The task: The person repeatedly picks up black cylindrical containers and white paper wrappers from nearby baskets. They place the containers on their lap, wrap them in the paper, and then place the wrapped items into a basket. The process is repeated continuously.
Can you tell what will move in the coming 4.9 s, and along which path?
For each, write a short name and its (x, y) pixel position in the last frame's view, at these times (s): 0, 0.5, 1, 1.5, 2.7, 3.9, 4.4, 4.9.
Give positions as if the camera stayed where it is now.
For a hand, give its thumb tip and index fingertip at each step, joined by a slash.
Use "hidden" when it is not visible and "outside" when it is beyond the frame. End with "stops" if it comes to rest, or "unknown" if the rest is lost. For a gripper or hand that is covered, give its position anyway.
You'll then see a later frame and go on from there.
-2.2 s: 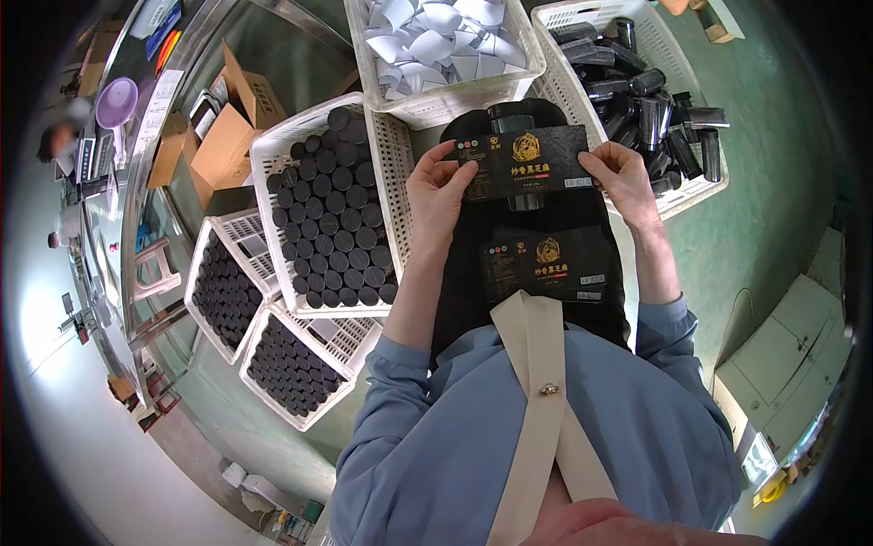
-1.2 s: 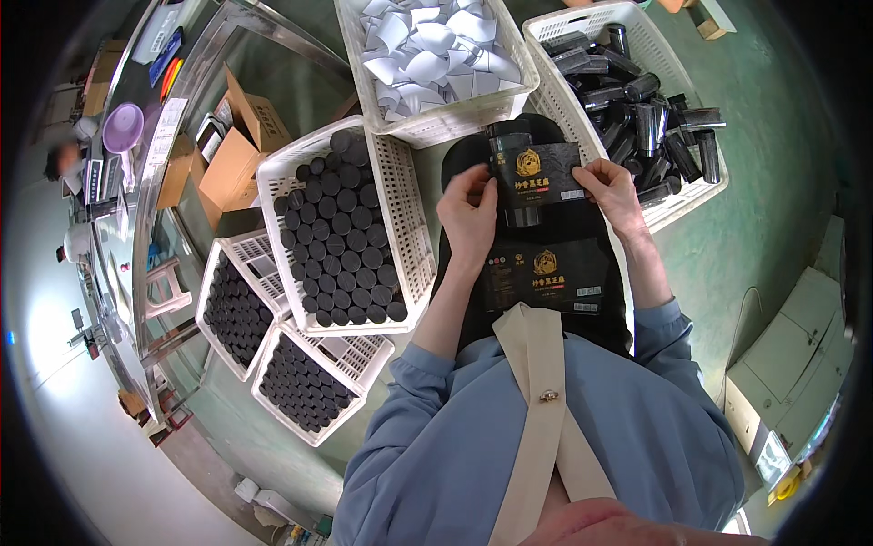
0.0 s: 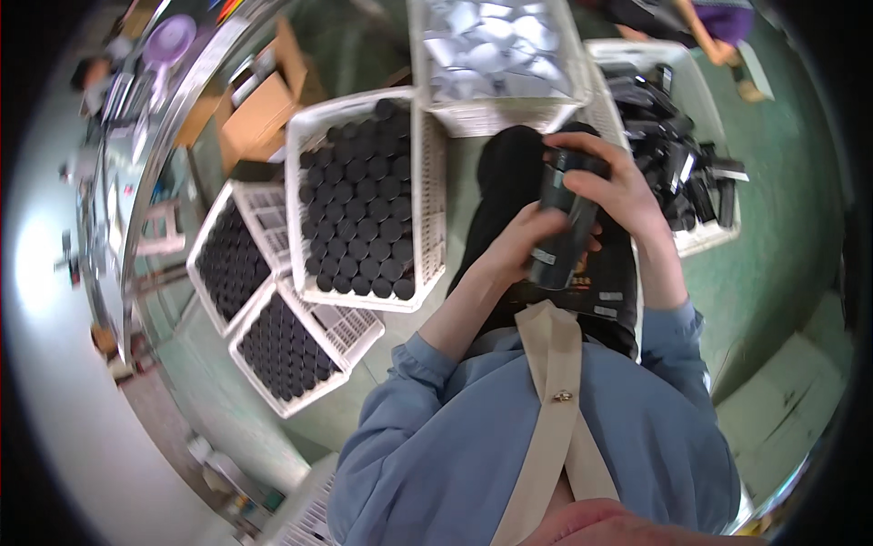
black cylindrical jar: (565, 216) (382, 140) (348, 124) (385, 124) (390, 119) (399, 109) stops
black and gold label: (563, 222) (393, 144) hidden hidden hidden hidden hidden hidden
black cylindrical jar: hidden hidden hidden hidden (680, 163) (565, 173) stops
black and gold label: (595, 280) (595, 280) (595, 280) (595, 280) hidden (544, 266) (549, 264) (577, 252)
left hand: (569, 217)/(591, 210) (393, 117)/(359, 113) (365, 120)/(339, 117) (387, 137)/(370, 127) (403, 124)/(378, 111) (521, 274)/(513, 244) (510, 268)/(504, 246) (539, 266)/(543, 261)
right hand: (567, 187)/(555, 144) (579, 143)/(587, 100) (674, 173)/(676, 167) (671, 181)/(675, 176) (669, 183)/(689, 184) (545, 279)/(544, 234) (560, 257)/(564, 238) (584, 214)/(582, 212)

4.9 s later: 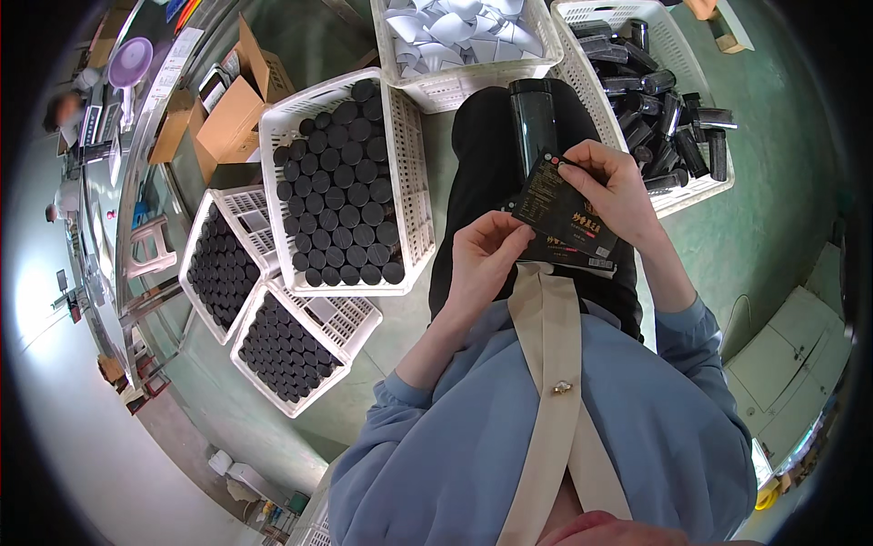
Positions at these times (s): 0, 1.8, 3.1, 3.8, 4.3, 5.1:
black and gold label: (565, 212) (552, 220) (700, 118) (561, 129) (537, 144) (539, 145)
left hand: (525, 230)/(528, 225) (541, 207)/(541, 205) (392, 7)/(403, 19) (527, 122)/(532, 117) (499, 138)/(492, 116) (500, 138)/(486, 113)
right hand: (566, 170)/(564, 169) (563, 214)/(559, 203) (729, 148)/(720, 144) (636, 139)/(656, 102) (593, 140)/(605, 159) (587, 140)/(595, 157)

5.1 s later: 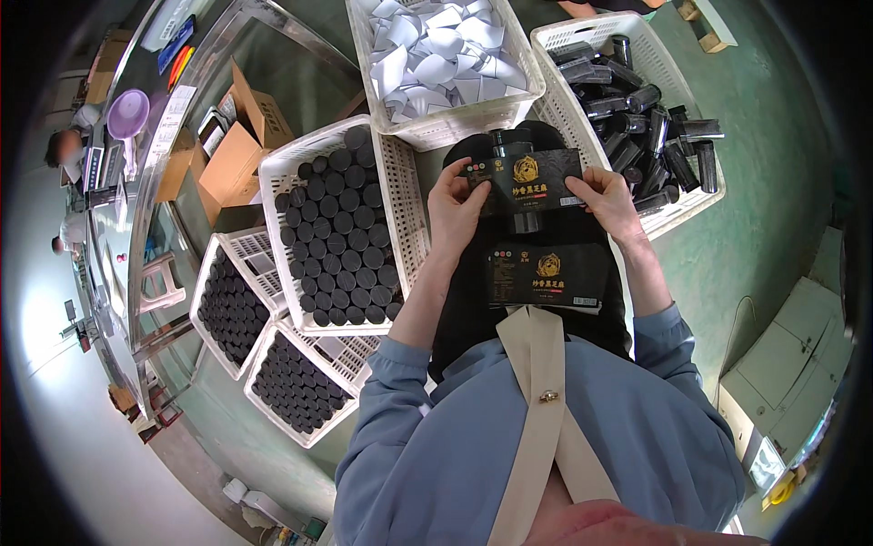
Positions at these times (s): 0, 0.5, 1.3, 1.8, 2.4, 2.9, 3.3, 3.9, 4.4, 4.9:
black cylindrical jar: (520, 180) (525, 178) (533, 233) (359, 163) (311, 166) (326, 160) hidden hidden hidden hidden
black and gold label: (527, 183) (538, 179) (541, 238) hidden hidden hidden hidden hidden hidden hidden
black cylindrical jar: hidden hidden hidden hidden hidden (631, 168) (623, 152) (607, 109) (512, 196) (493, 241)
black and gold label: (548, 276) (548, 276) (548, 276) (548, 276) (548, 276) (548, 276) (548, 276) (548, 276) (548, 276) (507, 290)
left hand: (486, 185)/(472, 161) (503, 181)/(495, 166) (502, 212)/(574, 209) (415, 154)/(379, 146) (325, 160)/(299, 165) (329, 170)/(316, 165) (446, 182)/(441, 175) (491, 230)/(484, 210) (509, 293)/(484, 259) (502, 287)/(486, 256)
right hand: (570, 180)/(579, 195) (571, 181)/(581, 196) (568, 189)/(518, 144) (510, 157)/(512, 100) (662, 197)/(666, 184) (631, 172)/(651, 169) (631, 131)/(630, 144) (649, 128)/(651, 103) (507, 153)/(514, 113) (523, 279)/(516, 239)

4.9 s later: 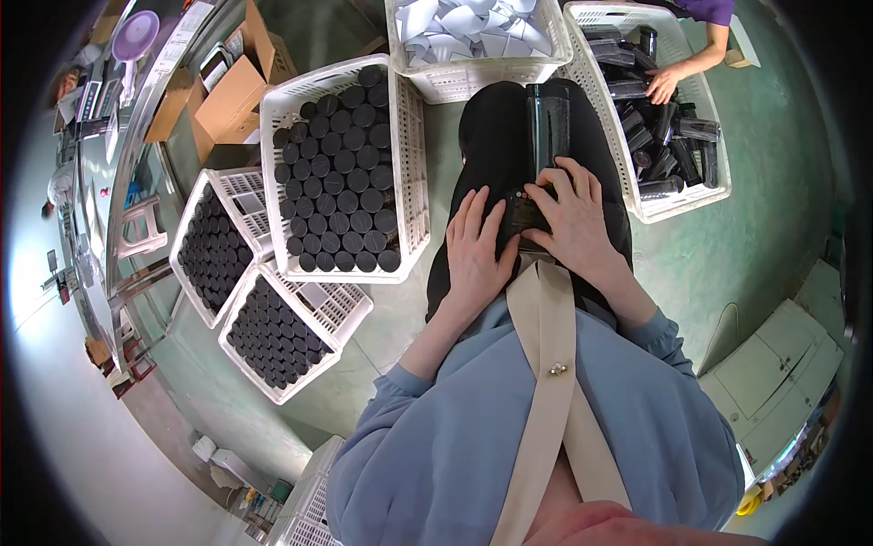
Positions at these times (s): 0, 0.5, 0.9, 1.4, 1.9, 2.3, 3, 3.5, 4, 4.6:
black and gold label: (537, 225) (569, 224) (575, 217) (580, 237) (587, 231) (644, 117) (633, 131) (555, 124) (544, 145) (548, 145)
left hand: (513, 238)/(501, 203) (525, 236)/(519, 216) (532, 223)/(535, 221) (564, 232)/(564, 230) (573, 223)/(571, 223) (522, 158)/(513, 151) (602, 110)/(599, 120) (526, 137)/(534, 129) (508, 139)/(512, 139) (514, 138)/(516, 142)
right hand: (536, 232)/(535, 188) (573, 185)/(578, 181) (578, 179)/(583, 170) (579, 217)/(576, 211) (583, 202)/(580, 204) (683, 141)/(668, 131) (638, 155)/(650, 153) (623, 136)/(628, 107) (591, 149)/(600, 166) (593, 146)/(598, 160)

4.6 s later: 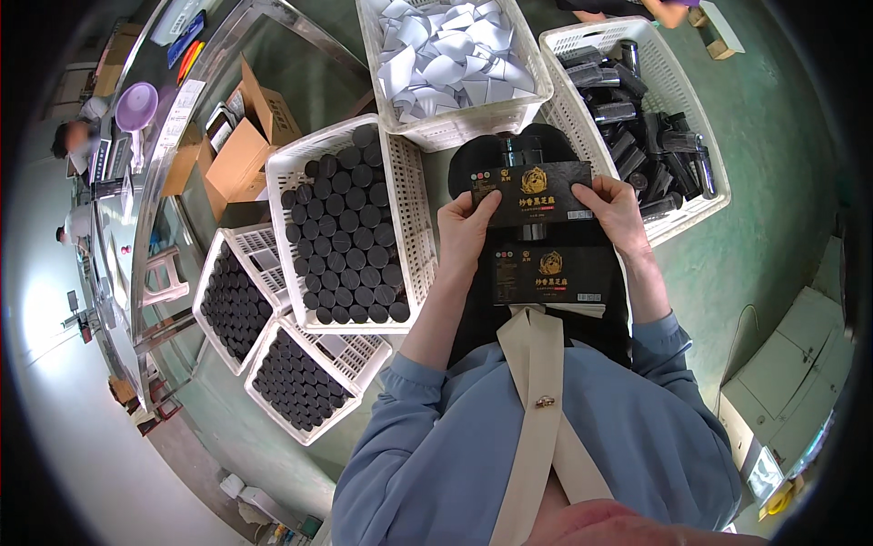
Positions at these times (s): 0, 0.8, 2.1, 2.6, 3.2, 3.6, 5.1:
black cylindrical jar: (527, 187) (529, 185) (451, 191) (275, 161) (315, 150) (326, 154) hidden
left hand: (496, 194)/(500, 197) (499, 180)/(488, 168) (511, 202)/(475, 164) (293, 146)/(270, 160) (335, 154)/(307, 145) (344, 160)/(316, 152) (500, 213)/(497, 204)
right hand: (576, 189)/(584, 201) (574, 187)/(582, 199) (476, 204)/(472, 137) (625, 144)/(633, 120) (640, 175)/(645, 158) (644, 186)/(646, 173) (627, 173)/(652, 177)

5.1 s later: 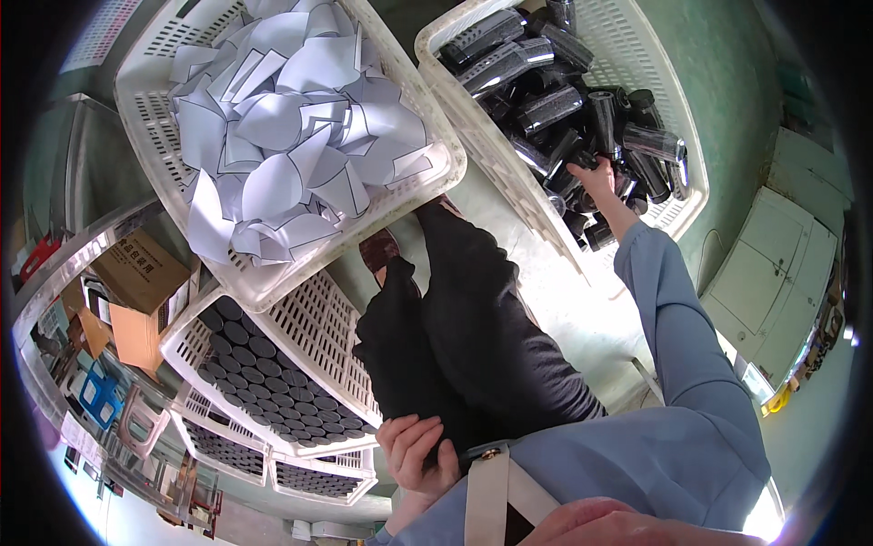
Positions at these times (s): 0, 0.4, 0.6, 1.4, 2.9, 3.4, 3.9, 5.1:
black cylindrical jar: (574, 169) (590, 208) (574, 319) (462, 456) stops
black and gold label: (523, 440) (523, 440) (523, 440) (500, 446) (515, 465) (515, 485) (505, 479) (565, 478)
left hand: (445, 439)/(437, 428) (445, 423)/(445, 417) (449, 425)/(449, 422) (441, 466)/(439, 461) (474, 480)/(471, 469) (480, 485)/(480, 483) (498, 479)/(497, 479) (538, 489)/(550, 456)
right hand: (568, 166)/(598, 158) (580, 220)/(598, 185) (571, 326)/(568, 323) (489, 453)/(477, 445) (510, 473)/(506, 464) (501, 503)/(503, 504) (506, 496)/(503, 487) (544, 506)/(550, 521)

